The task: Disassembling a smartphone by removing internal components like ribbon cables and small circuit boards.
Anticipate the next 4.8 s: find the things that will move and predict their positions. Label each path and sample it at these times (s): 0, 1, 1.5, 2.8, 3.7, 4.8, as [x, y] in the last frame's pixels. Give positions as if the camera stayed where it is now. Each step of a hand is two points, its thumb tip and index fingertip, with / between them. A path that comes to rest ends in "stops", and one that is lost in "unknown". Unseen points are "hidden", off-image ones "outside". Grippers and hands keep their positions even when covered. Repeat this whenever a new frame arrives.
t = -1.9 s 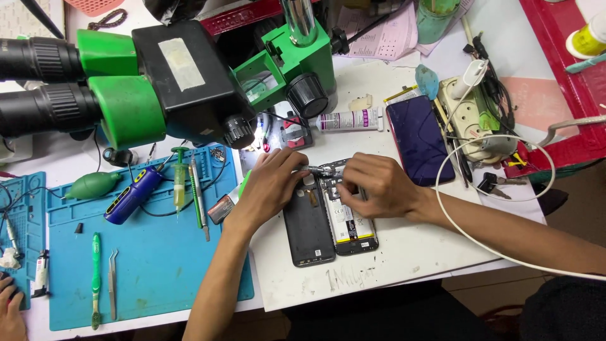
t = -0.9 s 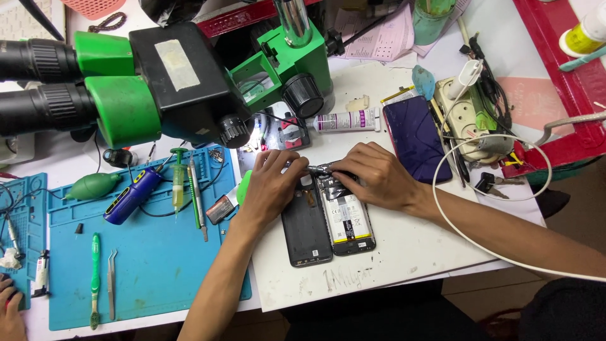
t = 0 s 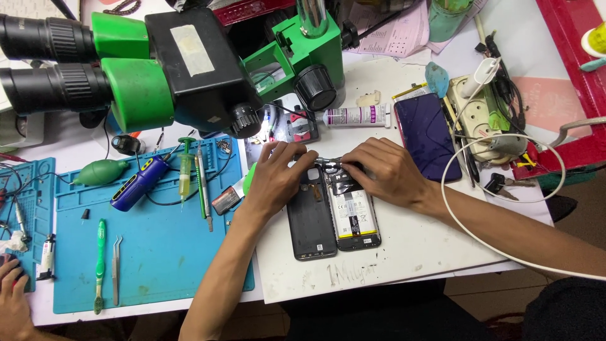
left hand: [308, 155]/[312, 157] [314, 159]/[314, 159] [317, 159]/[318, 160] [323, 181]/[319, 185] [334, 167]/[339, 161] [335, 168]/[344, 155]
right hand: [346, 163]/[343, 162] [346, 159]/[342, 158] [342, 163]/[337, 157] [346, 193]/[337, 164] [354, 189]/[351, 169] [350, 189]/[358, 171]

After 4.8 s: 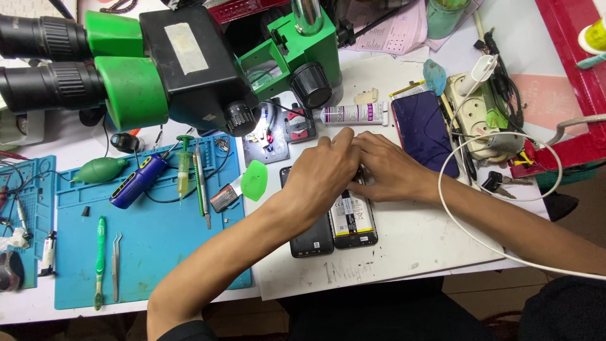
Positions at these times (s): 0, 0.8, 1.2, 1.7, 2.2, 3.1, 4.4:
left hand: [331, 166]/[340, 153] [315, 160]/[317, 159] [310, 163]/[316, 162] [315, 166]/[322, 161] [321, 167]/[322, 162] [341, 176]/[360, 164] [329, 178]/[350, 158]
right hand: [347, 187]/[355, 169] [344, 186]/[339, 167] [344, 180]/[344, 173] [343, 169]/[347, 171] [344, 176]/[341, 169] [355, 187]/[356, 166] [354, 186]/[350, 161]

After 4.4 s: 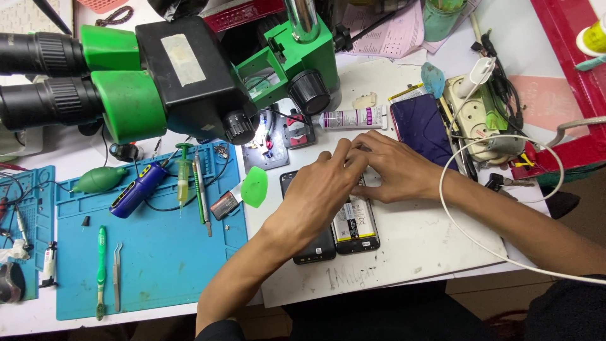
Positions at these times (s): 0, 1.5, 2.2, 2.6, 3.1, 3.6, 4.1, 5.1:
left hand: [329, 183]/[350, 163] [324, 167]/[319, 165] [311, 182]/[314, 171] [318, 178]/[320, 170] [312, 168]/[317, 165] [330, 165]/[348, 155] [322, 171]/[336, 157] [321, 172]/[338, 156]
right hand: [354, 190]/[350, 165] [356, 183]/[351, 167] [351, 173]/[355, 173] [347, 175]/[346, 174] [351, 182]/[342, 163] stops

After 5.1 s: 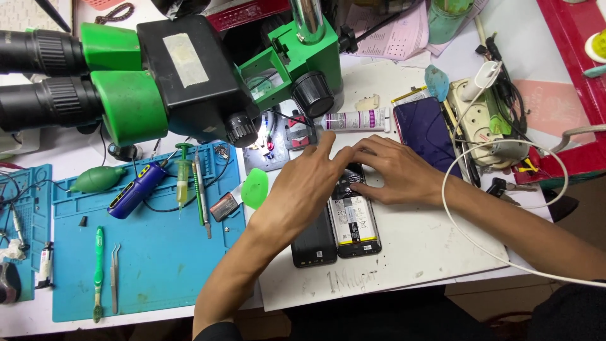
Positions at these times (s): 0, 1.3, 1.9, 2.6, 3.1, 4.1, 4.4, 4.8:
left hand: [323, 175]/[341, 160] [312, 169]/[315, 165] [316, 171]/[326, 169] [337, 167]/[345, 167] [344, 174]/[362, 174] [342, 172]/[354, 165] [338, 175]/[353, 168] [359, 182]/[361, 174]
right hand: [353, 186]/[350, 165] [352, 181]/[352, 171] [356, 168]/[353, 167] [357, 194]/[353, 166] [357, 198]/[357, 168] [358, 197]/[364, 170] [356, 197]/[360, 167] [361, 195]/[361, 170]

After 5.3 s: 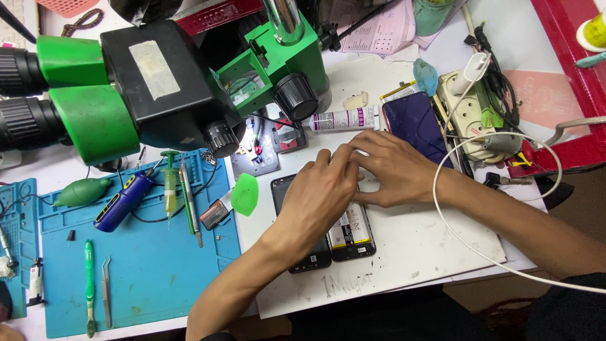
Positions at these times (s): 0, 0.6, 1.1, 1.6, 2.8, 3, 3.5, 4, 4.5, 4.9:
left hand: [341, 175]/[345, 169] [336, 176]/[341, 165] [295, 195]/[310, 169] [296, 190]/[313, 173] [307, 175]/[318, 170] [299, 170]/[309, 162] [296, 173]/[304, 172] [301, 171]/[307, 154] [304, 172]/[307, 161] [301, 178]/[307, 160]
right hand: [351, 198]/[355, 169] [348, 197]/[352, 168] [359, 181]/[347, 163] [346, 177]/[353, 175] [340, 196]/[342, 169] stops

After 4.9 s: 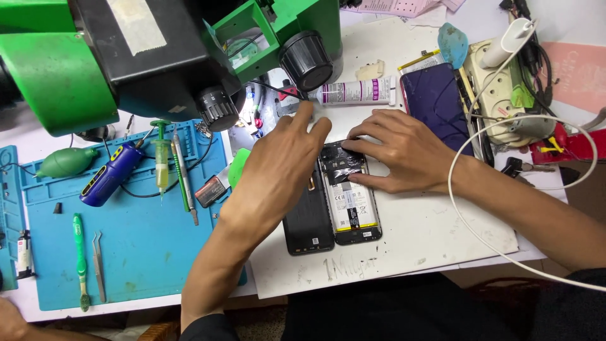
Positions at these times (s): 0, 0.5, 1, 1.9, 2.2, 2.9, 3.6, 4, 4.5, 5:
left hand: [306, 157]/[313, 137] [313, 133]/[300, 135] [299, 145]/[307, 151] [304, 139]/[317, 140] [324, 144]/[337, 140] [325, 137]/[341, 130] [329, 138]/[335, 139] [332, 136]/[334, 136] [337, 133]/[333, 135] [328, 130]/[328, 134]

